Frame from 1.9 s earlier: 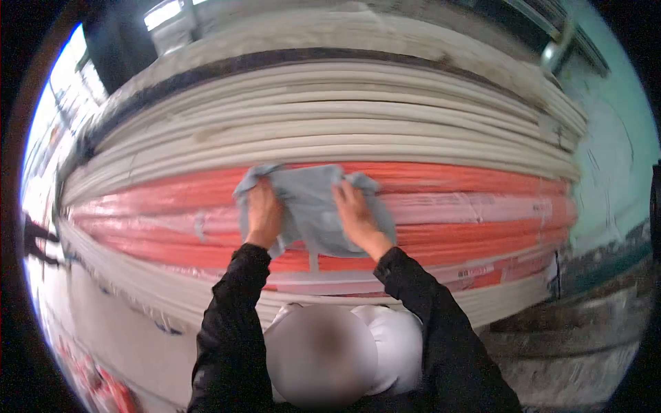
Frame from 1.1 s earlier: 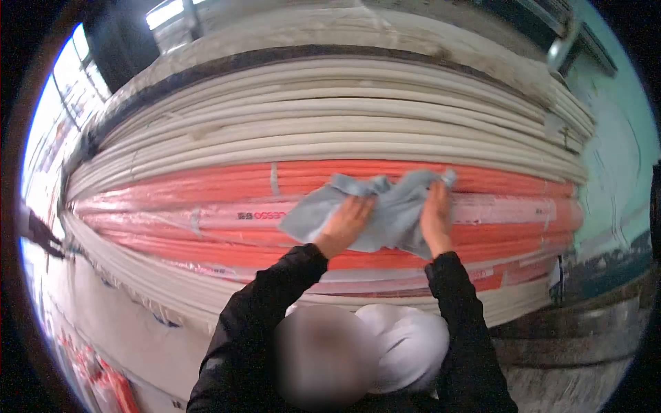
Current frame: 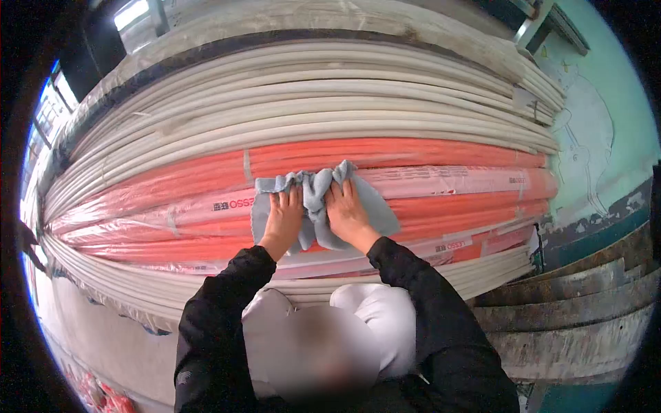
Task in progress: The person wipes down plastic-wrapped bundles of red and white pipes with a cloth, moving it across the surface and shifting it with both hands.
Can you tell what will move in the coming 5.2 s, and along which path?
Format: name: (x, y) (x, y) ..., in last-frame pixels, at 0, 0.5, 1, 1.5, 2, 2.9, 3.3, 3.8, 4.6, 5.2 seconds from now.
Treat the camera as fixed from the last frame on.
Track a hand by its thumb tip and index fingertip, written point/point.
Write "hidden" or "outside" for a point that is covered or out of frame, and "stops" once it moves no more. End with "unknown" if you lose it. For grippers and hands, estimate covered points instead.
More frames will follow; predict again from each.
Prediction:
gray cloth: (317, 206) (315, 207) (343, 206) (320, 211) (266, 226) (305, 220) (345, 215) (340, 217) (248, 229) (234, 231)
left hand: (296, 211)/(297, 184) (297, 205)/(296, 190) (315, 208)/(323, 191) (295, 216)/(300, 192) (215, 234)/(213, 210) (271, 215)/(266, 205) (306, 221)/(312, 200) (309, 223)/(312, 203) (206, 224)/(198, 212) (209, 224)/(198, 207)
right hand: (330, 207)/(329, 188) (333, 202)/(328, 191) (389, 202)/(390, 175) (349, 217)/(347, 181) (302, 227)/(284, 199) (334, 214)/(329, 194) (395, 207)/(396, 183) (378, 211)/(378, 187) (293, 229)/(274, 200) (275, 240)/(249, 219)

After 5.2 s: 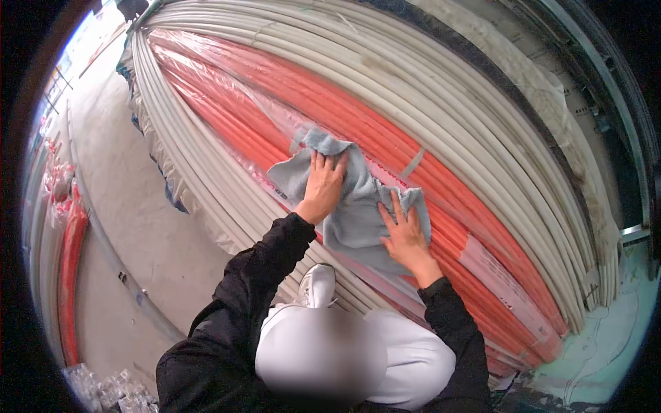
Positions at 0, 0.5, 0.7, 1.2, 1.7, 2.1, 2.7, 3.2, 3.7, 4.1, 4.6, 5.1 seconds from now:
gray cloth: (356, 201) (349, 192) (347, 192) (365, 199) (355, 191) (427, 219) (419, 206) (463, 245) (427, 216) (402, 196) (430, 232) (436, 250)
left hand: (338, 173)/(343, 151) (317, 140)/(312, 120) (318, 139)/(313, 122) (356, 172)/(366, 145) (330, 136)/(324, 109) (419, 200)/(441, 182) (401, 173)/(411, 146) (451, 225)/(473, 212) (409, 182)/(425, 162) (374, 150)/(387, 120) (423, 224)/(439, 202) (435, 244)/(454, 226)
right hand: (383, 238)/(380, 205) (380, 237)/(381, 201) (385, 232)/(389, 197) (393, 234)/(398, 202) (387, 230)/(402, 196) (444, 228)/(468, 210) (452, 217)/(461, 191) (496, 265)/(508, 245) (460, 232)/(473, 213) (434, 219)/(436, 191) (458, 248)/(458, 228) (451, 274)/(467, 254)

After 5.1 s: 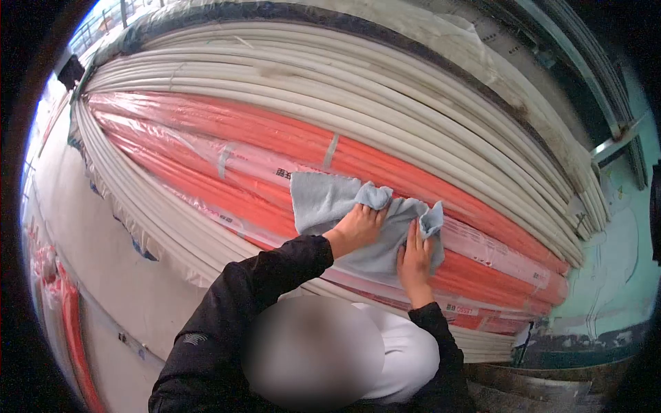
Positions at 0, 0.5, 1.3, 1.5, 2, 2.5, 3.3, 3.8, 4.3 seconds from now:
gray cloth: (380, 229) (385, 224) (371, 235) (369, 232) (416, 244) (405, 237) (346, 223) (408, 245) (393, 240)
left hand: (377, 223)/(390, 199) (375, 217)/(374, 199) (366, 231)/(377, 213) (349, 219)/(360, 200) (396, 232)/(403, 218) (381, 230)/(394, 211) (316, 203)/(313, 190) (384, 240)/(397, 221) (363, 231)/(386, 219)
right hand: (406, 249)/(414, 223) (403, 235)/(408, 202) (390, 235)/(396, 222) (392, 233)/(402, 217) (457, 242)/(463, 229) (441, 241)/(451, 224) (370, 226)/(368, 206) (443, 251)/(449, 236) (430, 242)/(440, 232)

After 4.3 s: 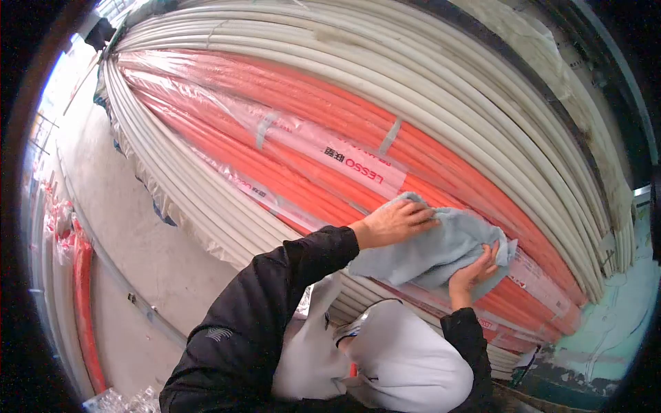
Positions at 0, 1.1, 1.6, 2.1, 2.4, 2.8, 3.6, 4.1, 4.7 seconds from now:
gray cloth: (439, 246) (421, 226) (417, 215) (410, 180) (410, 187) (449, 210) (394, 176) (432, 211) (440, 233)
left hand: (412, 232)/(439, 223) (386, 191)/(401, 172) (400, 189)/(412, 172) (356, 118)/(360, 102) (371, 147)/(375, 121) (417, 193)/(428, 175) (351, 137)/(354, 109) (413, 204)/(430, 186) (419, 230)/(440, 220)
right hand: (475, 254)/(486, 245) (464, 251)/(477, 225) (458, 233)/(462, 213) (447, 190)/(455, 163) (444, 193)/(450, 166) (493, 225)/(512, 209) (421, 192)/(439, 165) (471, 217)/(486, 198) (474, 260)/(489, 250)

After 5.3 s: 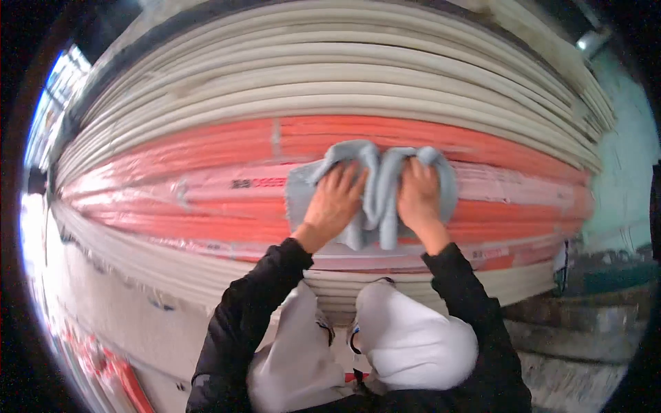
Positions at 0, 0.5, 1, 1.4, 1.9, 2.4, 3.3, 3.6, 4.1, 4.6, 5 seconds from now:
gray cloth: (376, 194) (377, 198) (406, 198) (373, 201) (340, 206) (375, 209) (351, 209) (316, 206) (265, 208) (313, 208) (349, 211)
left hand: (356, 204)/(365, 168) (352, 200)/(368, 174) (365, 219)/(391, 198) (352, 218)/(366, 190) (310, 208)/(317, 184) (339, 210)/(333, 181) (320, 197)/(321, 182) (245, 193)/(245, 182) (185, 190)/(183, 177) (283, 198)/(280, 174) (315, 209)/(325, 182)
right hand: (400, 183)/(407, 161) (402, 207)/(403, 183) (461, 200)/(481, 176) (395, 199)/(401, 170) (354, 210)/(350, 190) (430, 207)/(435, 185) (394, 202)/(396, 184) (381, 203)/(377, 179) (319, 216)/(296, 182) (332, 209)/(314, 185) (370, 210)/(365, 183)

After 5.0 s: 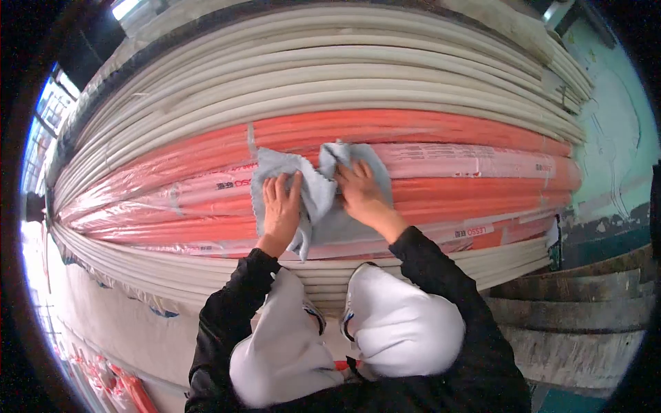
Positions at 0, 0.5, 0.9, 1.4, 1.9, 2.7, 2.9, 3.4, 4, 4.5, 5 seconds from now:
gray cloth: (321, 198) (341, 190) (317, 187) (317, 194) (344, 197) (274, 207) (288, 201) (372, 188) (341, 191) (370, 185) (369, 185)
left hand: (291, 200)/(296, 173) (309, 193)/(311, 162) (298, 180)/(300, 155) (295, 187)/(295, 161) (299, 203)/(303, 175) (222, 201)/(214, 178) (234, 198)/(225, 174) (313, 193)/(329, 166) (317, 194)/(322, 172) (318, 189)/(327, 164) (325, 188)/(334, 163)
right hand: (341, 195)/(333, 171) (377, 174)/(388, 149) (333, 171)/(332, 152) (337, 187)/(327, 161) (388, 170)/(397, 148) (305, 191)/(287, 172) (327, 189)/(313, 169) (433, 161)/(447, 144) (355, 180)/(353, 156) (425, 163)/(431, 146) (411, 165)/(434, 148)

